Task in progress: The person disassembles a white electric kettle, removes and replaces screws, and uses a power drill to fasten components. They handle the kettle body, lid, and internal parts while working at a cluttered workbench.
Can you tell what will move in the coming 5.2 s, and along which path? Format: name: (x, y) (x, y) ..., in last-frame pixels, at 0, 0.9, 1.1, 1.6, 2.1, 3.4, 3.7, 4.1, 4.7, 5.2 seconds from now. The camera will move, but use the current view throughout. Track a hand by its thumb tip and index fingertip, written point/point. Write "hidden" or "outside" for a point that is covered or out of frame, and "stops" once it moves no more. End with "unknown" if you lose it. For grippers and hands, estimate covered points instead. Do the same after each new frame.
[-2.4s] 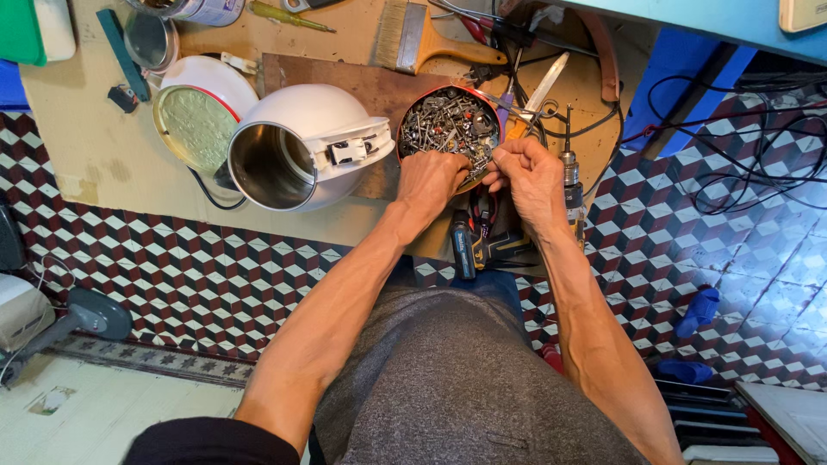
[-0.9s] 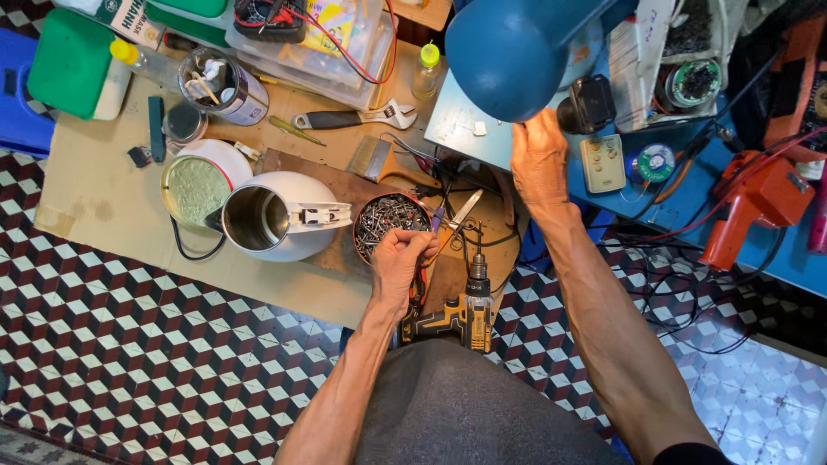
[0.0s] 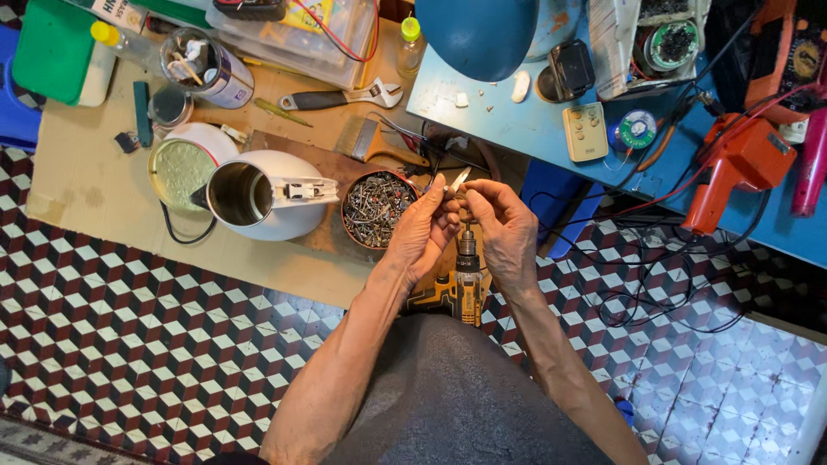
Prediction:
purple-handled screwdriver: (415, 192) (415, 192) (415, 192) (415, 192) (415, 192) (415, 192) (415, 192) (399, 175) (410, 168) (443, 287)
left hand: (434, 182)/(449, 192) (438, 192)/(450, 212) (429, 196)/(450, 204) (445, 210)/(452, 197) (436, 203)/(442, 203) (324, 251)/(339, 253) (312, 258)/(332, 265) (322, 263)/(336, 270) (360, 267)/(372, 274) (373, 230)/(385, 231)
right hand: (474, 195)/(468, 186) (457, 210)/(452, 203) (466, 205)/(458, 200) (467, 204)/(458, 204) (532, 202)/(529, 190) (425, 204)/(428, 206) (430, 188)/(436, 196) (431, 188)/(443, 196) (431, 179)/(441, 195) (487, 280)/(483, 268)

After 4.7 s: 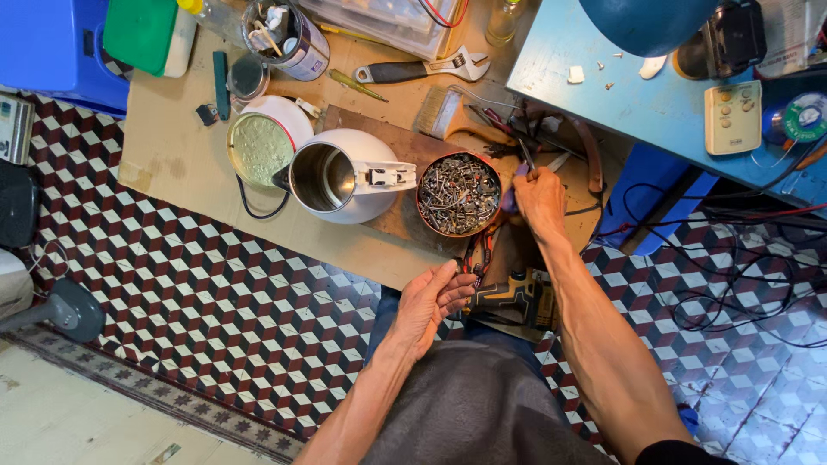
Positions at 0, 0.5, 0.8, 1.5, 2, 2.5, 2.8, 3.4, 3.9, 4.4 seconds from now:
purple-handled screwdriver: (525, 168) (578, 284) (578, 306) (568, 295) (520, 297) (481, 279) (466, 270) (463, 215) (460, 182) (457, 183)
small metal screw: hidden hidden (481, 239) (476, 242) (459, 237) (433, 241) (422, 235) (389, 200) hidden hidden
left hand: (445, 266)/(455, 272) (461, 227)/(472, 227) (471, 240)/(484, 239) (467, 242)/(477, 238) (447, 237)/(463, 236) (428, 238)/(451, 237) (418, 230)/(442, 233) (360, 223)/(375, 217) (374, 194)/(368, 170) (377, 190)/(372, 175)
right hand: (518, 171)/(525, 187) (593, 295)/(587, 280) (597, 313)/(587, 297) (596, 296)/(586, 282) (497, 289)/(498, 263) (438, 266)/(435, 249) (426, 260)/(420, 245) (415, 206)/(410, 200) (412, 179)/(411, 174) (410, 183)/(410, 177)

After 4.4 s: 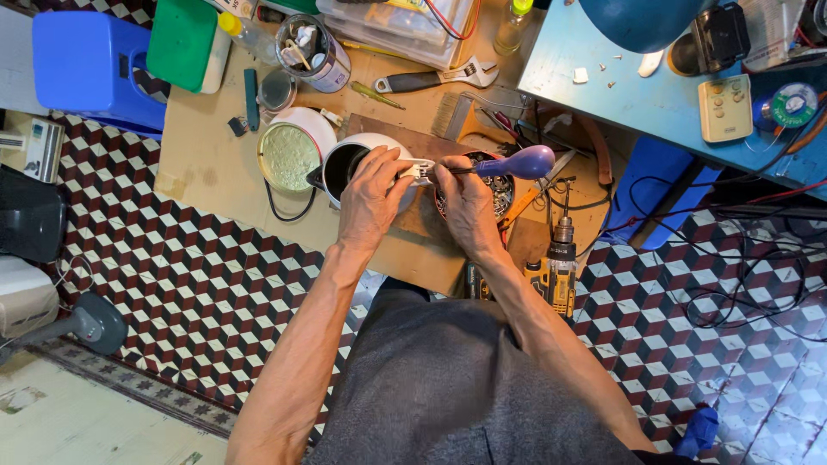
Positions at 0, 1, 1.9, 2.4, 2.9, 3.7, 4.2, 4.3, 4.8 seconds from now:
purple-handled screwdriver: (488, 168) (458, 146) (458, 149) (451, 153) (458, 152) (517, 167) (449, 183) (441, 190) (433, 200)
right hand: (441, 172)/(439, 167) (423, 163)/(429, 158) (420, 166)/(428, 164) (420, 177)/(422, 169) (417, 174)/(423, 170) (456, 171)/(455, 163) (422, 177)/(425, 169) (420, 179)/(423, 171) (428, 168)/(435, 157)

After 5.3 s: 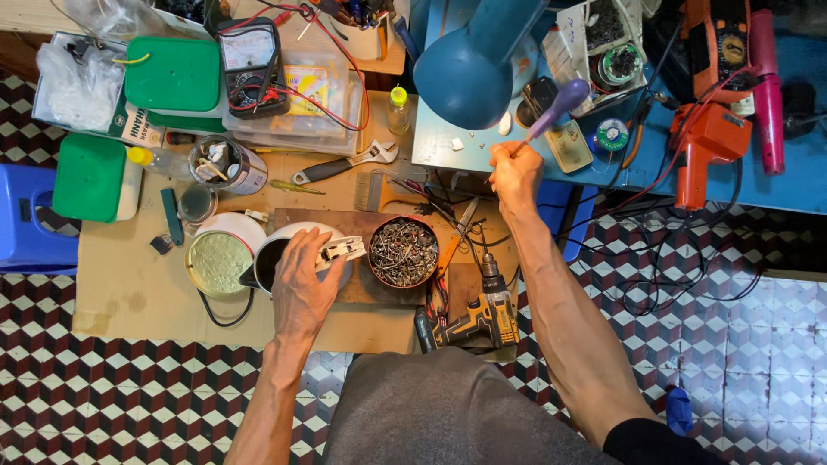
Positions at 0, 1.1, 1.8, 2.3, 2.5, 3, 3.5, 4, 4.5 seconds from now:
purple-handled screwdriver: (540, 125) (621, 235) (560, 229) (534, 240) (522, 245) (492, 289) (425, 240) (405, 230) (393, 231)
small metal screw: hidden hidden (457, 241) (439, 257) (430, 260) (414, 287) (358, 253) hidden hidden
left hand: (343, 259)/(325, 234) (474, 123)/(465, 115) (444, 249)/(449, 234) (427, 264)/(431, 246) (419, 264)/(427, 248) (397, 292)/(411, 272) (325, 281)/(315, 266) (330, 265)/(324, 249) (327, 264)/(323, 250)
right hand: (496, 149)/(494, 154) (564, 230)/(568, 222) (495, 240)/(501, 228) (473, 256)/(479, 244) (463, 258)/(470, 246) (422, 294)/(427, 283) (372, 254)/(375, 248) (356, 249)/(360, 243) (348, 252)/(355, 244)

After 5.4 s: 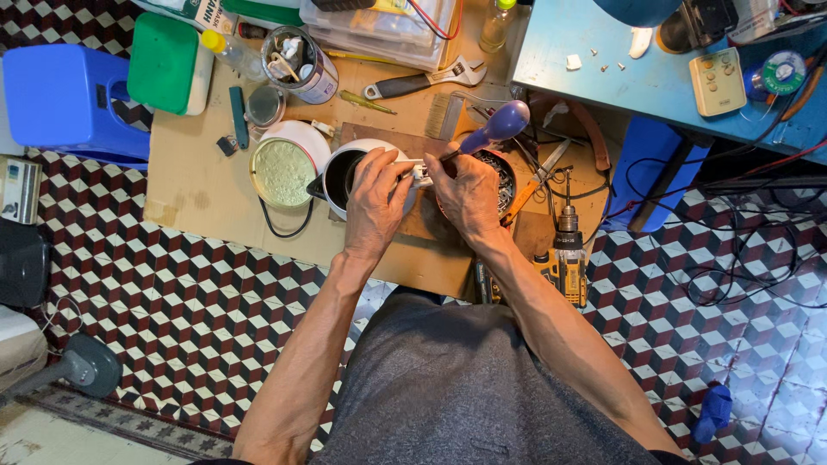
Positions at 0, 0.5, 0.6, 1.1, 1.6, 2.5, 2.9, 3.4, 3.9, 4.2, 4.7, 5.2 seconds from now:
purple-handled screwdriver: (473, 141) (468, 153) (468, 153) (475, 150) (464, 155) (477, 154) stops
left hand: (409, 181)/(407, 164) (423, 181)/(411, 166) (422, 181)/(413, 168) (428, 174)/(415, 168) (426, 182)/(417, 163) (413, 188)/(416, 165) (414, 187)/(415, 163) (412, 185)/(415, 161) (413, 187)/(412, 155) stops
right hand: (428, 159)/(444, 168) (421, 164)/(435, 166) (421, 165)/(436, 165) (425, 170)/(453, 142) (485, 156)/(485, 130) (468, 167)/(492, 131) (470, 156)/(494, 125) (466, 168)/(488, 133) (474, 164)/(492, 134) (472, 166)/(506, 138) (474, 170)/(506, 140) (464, 160)/(502, 139)

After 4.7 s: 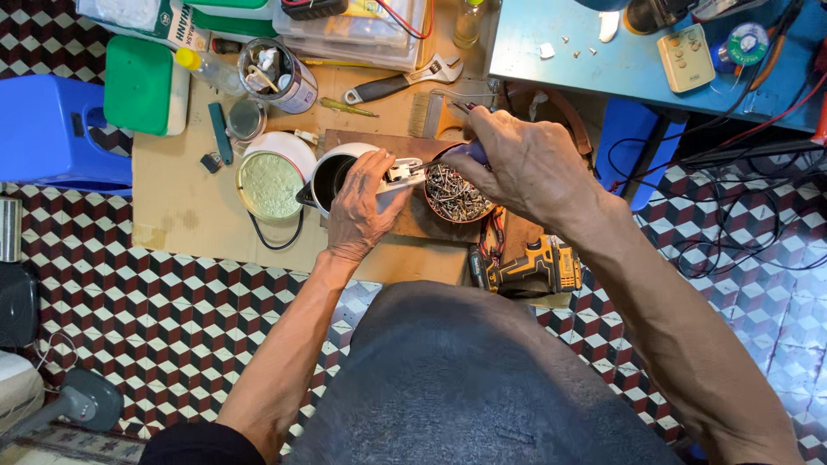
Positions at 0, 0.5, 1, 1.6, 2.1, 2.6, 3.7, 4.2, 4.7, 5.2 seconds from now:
purple-handled screwdriver: (461, 152) (459, 147) (460, 140) (472, 135) (528, 196) (516, 207) (581, 181) (648, 103) (660, 88) (658, 53)
white electric kettle: (358, 183) (360, 185) (359, 184) (361, 187) (365, 181) (368, 176) (353, 178) (358, 179) (368, 183) (374, 173)
left hand: (407, 191)/(390, 156) (402, 191)/(392, 162) (402, 192)/(390, 159) (405, 193)/(393, 161) (404, 196)/(396, 171) (412, 198)/(412, 162) (406, 195)/(397, 160) (395, 179)/(368, 173) (395, 170)/(379, 173) (412, 164)/(384, 170)
right hand: (453, 165)/(482, 134) (442, 157)/(477, 133) (438, 143)/(476, 130) (454, 117)/(481, 107) (564, 192)/(549, 197) (551, 209)/(536, 209) (616, 213)/(591, 206) (636, 132)/(633, 123) (659, 118)/(667, 100) (672, 89)/(681, 75)

